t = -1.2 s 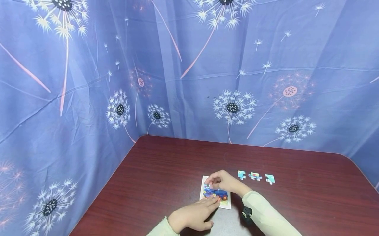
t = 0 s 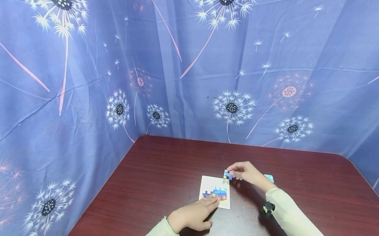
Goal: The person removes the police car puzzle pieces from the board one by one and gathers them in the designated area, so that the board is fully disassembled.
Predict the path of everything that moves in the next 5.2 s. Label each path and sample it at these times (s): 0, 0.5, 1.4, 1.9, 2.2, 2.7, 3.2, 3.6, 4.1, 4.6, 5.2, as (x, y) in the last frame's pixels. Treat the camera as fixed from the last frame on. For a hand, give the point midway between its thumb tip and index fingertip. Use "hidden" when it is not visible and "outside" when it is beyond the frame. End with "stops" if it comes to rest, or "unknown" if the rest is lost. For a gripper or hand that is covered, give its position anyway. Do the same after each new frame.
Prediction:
blue and white puzzle edge piece: (229, 175) (238, 176) (242, 185) stops
right hand: (231, 172) (240, 174) (245, 183) (245, 183) (245, 183) (245, 183) (246, 185) (246, 185) (241, 177) (219, 185) (217, 188)

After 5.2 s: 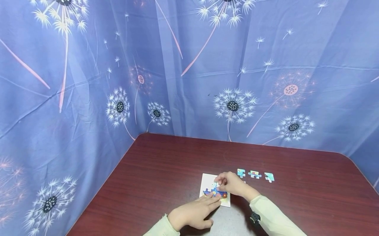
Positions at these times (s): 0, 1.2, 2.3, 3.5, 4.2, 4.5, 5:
blue puzzle centre piece with tabs: (216, 188) (216, 188) (217, 188) (238, 182) (254, 184) stops
right hand: (218, 186) (220, 185) (220, 183) (241, 175) (258, 179) stops

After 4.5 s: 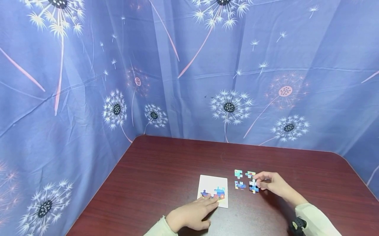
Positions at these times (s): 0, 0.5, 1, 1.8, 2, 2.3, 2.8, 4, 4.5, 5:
right hand: (257, 181) (256, 182) (256, 182) (256, 181) (254, 180) (247, 179) (234, 179) (222, 190) stops

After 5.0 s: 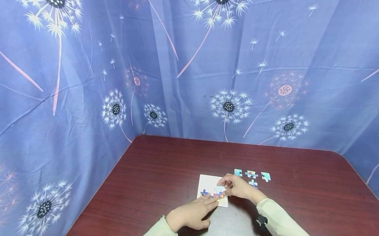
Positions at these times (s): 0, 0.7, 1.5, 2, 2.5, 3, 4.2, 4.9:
bright blue puzzle edge piece: (220, 189) (219, 189) (232, 183) (246, 182) (261, 181) (268, 187) stops
right hand: (222, 190) (223, 186) (234, 180) (249, 178) (264, 179) (271, 183) stops

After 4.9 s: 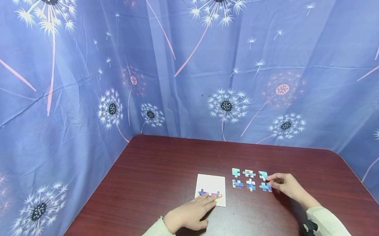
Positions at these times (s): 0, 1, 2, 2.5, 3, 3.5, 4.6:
yellow and blue puzzle corner piece: (202, 193) (202, 193) (202, 193) (202, 193) (203, 195) (204, 194) (208, 187)
left hand: (215, 212) (215, 213) (222, 218) stops
right hand: (270, 182) (255, 177) (213, 182) (206, 191) (207, 191) (206, 191) (209, 182)

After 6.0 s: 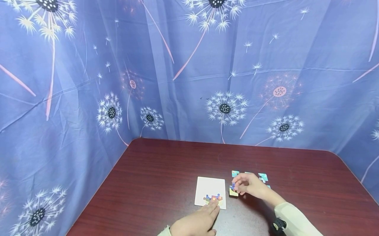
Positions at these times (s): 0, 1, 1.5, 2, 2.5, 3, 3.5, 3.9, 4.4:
yellow and blue puzzle corner piece: (234, 191) (238, 198) (238, 199) (239, 199) stops
right hand: (236, 186) (240, 195) (239, 195) (239, 196) (238, 192) (227, 187) (212, 190) (211, 195) (210, 197)

